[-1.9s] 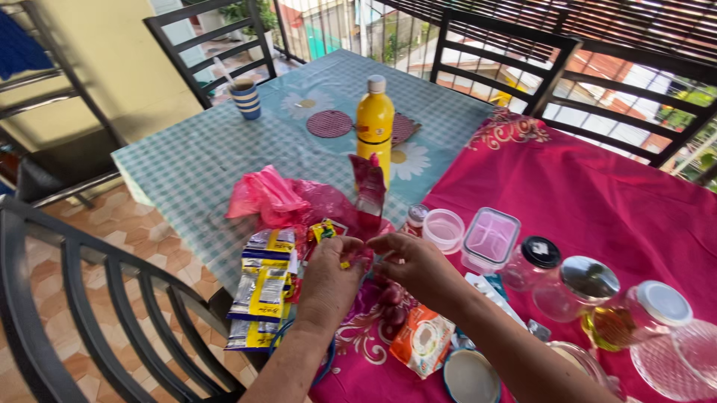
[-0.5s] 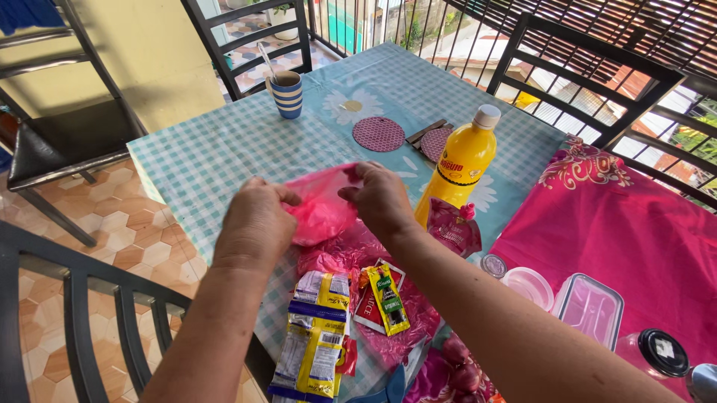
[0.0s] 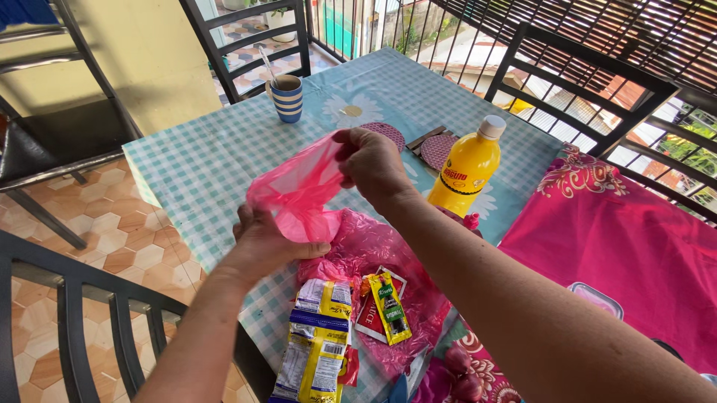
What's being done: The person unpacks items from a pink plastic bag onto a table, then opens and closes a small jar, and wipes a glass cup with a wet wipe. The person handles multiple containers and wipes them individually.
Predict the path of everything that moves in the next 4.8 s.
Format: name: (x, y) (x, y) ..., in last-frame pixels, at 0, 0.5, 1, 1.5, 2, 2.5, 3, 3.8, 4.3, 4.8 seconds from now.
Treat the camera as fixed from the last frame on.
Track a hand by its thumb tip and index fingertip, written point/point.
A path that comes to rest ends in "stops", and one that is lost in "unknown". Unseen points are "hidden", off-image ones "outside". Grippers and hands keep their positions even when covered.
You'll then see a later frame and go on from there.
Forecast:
light pink plastic bag: (298, 195) (380, 162) outside hidden outside outside outside outside outside outside
left hand: (320, 238)/(298, 192) (369, 116)/(354, 117) outside outside outside outside outside outside outside outside
right hand: (342, 164)/(331, 140) (444, 142)/(440, 39) outside outside outside outside outside outside outside outside

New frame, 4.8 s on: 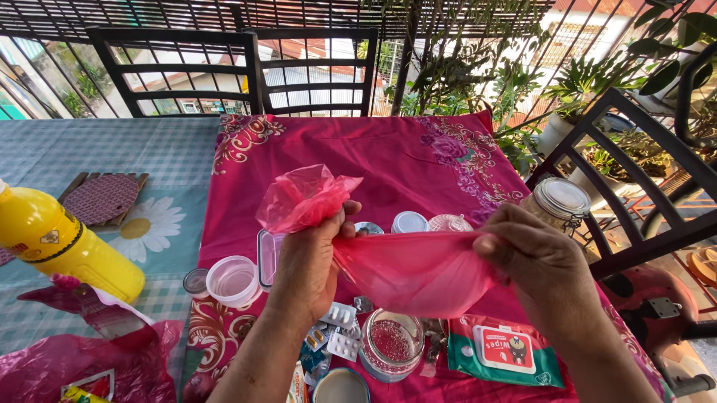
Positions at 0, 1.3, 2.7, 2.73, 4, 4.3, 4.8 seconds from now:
light pink plastic bag: (387, 257) (427, 255) (453, 289) (453, 290) (485, 275) (488, 271) (477, 275)
left hand: (342, 206)/(350, 199) (437, 223)/(432, 223) (419, 261)/(421, 250) (408, 261)/(414, 253) (394, 323)/(389, 319) (379, 321)/(385, 320) (383, 336)/(392, 317)
right hand: (474, 244)/(466, 247) (492, 301)/(480, 282) (501, 280)/(476, 267) (505, 277)/(481, 264) (548, 236)/(528, 230) (549, 232)/(529, 224) (530, 239)/(512, 238)

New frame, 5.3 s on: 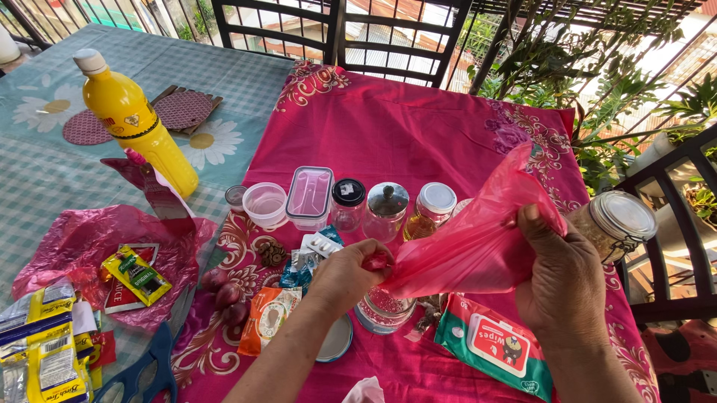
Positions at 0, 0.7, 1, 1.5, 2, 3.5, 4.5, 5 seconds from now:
light pink plastic bag: (476, 241) (470, 240) (460, 239) (437, 238) (426, 239) (385, 240) (396, 230) (380, 236)
left hand: (387, 274)/(389, 264) (377, 279)/(384, 270) (376, 281)/(382, 264) (382, 286)/(384, 255) (375, 296)/(381, 243) (413, 316)/(412, 235) (431, 297)/(428, 260) (385, 247)/(388, 216)
right hand: (537, 207)/(521, 206) (534, 208)/(518, 213) (516, 210)/(499, 218) (471, 208)/(455, 216) (448, 205)/(433, 220) (402, 213)/(397, 222) (407, 206)/(398, 203) (394, 249)/(399, 198)

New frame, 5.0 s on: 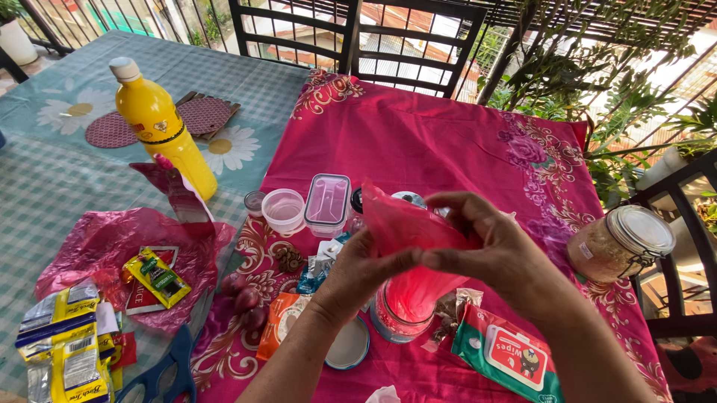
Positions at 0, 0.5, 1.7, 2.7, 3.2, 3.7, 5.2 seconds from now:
light pink plastic bag: (412, 246) (426, 257) (426, 263) (425, 270) (431, 254) (437, 258) (492, 277)
left hand: (420, 257)/(418, 227) (414, 256)/(409, 233) (387, 230)/(387, 216) (418, 291)/(408, 238) (429, 289)/(431, 252) (425, 299)/(422, 251) (390, 286)/(388, 279)
right hand: (427, 260)/(430, 210) (504, 257)/(494, 233) (516, 265)/(518, 256) (445, 243)/(454, 234) (460, 216)/(474, 211) (461, 224)/(475, 220) (573, 252)/(578, 246)

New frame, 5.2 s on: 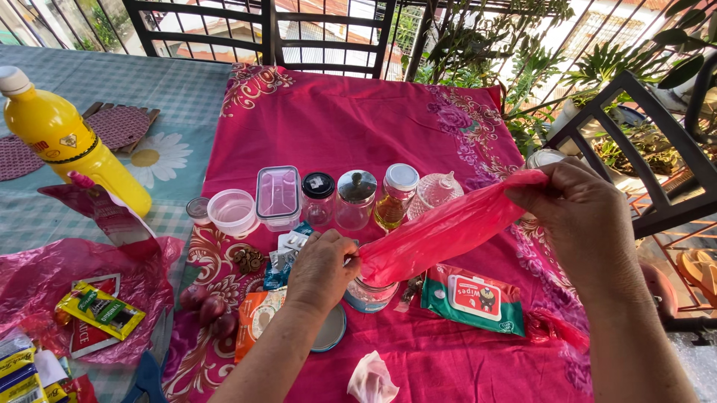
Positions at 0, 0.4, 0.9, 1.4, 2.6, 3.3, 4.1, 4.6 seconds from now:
light pink plastic bag: (446, 229) (441, 230) (446, 229) (456, 231) (416, 225) (385, 219) (389, 228) (391, 216)
left hand: (356, 260)/(353, 254) (354, 253)/(348, 249) (374, 274)/(367, 249) (365, 270)/(366, 254) (381, 278)/(367, 230) (386, 286)/(375, 243) (404, 239)/(397, 223) (412, 269)/(388, 195)
right hand: (509, 191)/(512, 186) (506, 184)/(510, 178) (505, 192)/(509, 181) (531, 194)/(537, 183) (460, 183)/(466, 178) (396, 184)/(401, 178) (404, 178)/(413, 145) (389, 214)/(379, 206)

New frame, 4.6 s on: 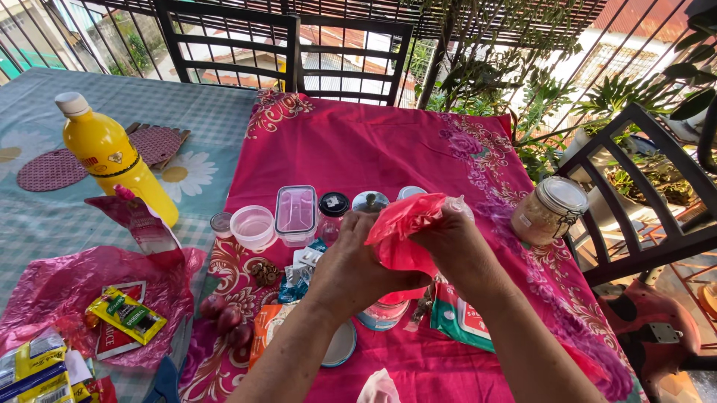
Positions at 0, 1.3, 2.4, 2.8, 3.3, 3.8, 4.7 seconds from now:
light pink plastic bag: (403, 235) (439, 201) (466, 230) (432, 261) (420, 249) (415, 270) (389, 256)
left hand: (424, 286)/(401, 216) (418, 275)/(413, 272) (395, 229)/(422, 241) (410, 266)/(415, 257) (404, 291)/(421, 283) (401, 280)/(415, 235) (399, 275)/(387, 272)
right hand: (402, 233)/(392, 225) (434, 179)/(416, 192) (461, 224)/(442, 228) (431, 285)/(416, 286) (409, 251)/(390, 233) (420, 238)/(401, 265) (389, 266)/(401, 268)

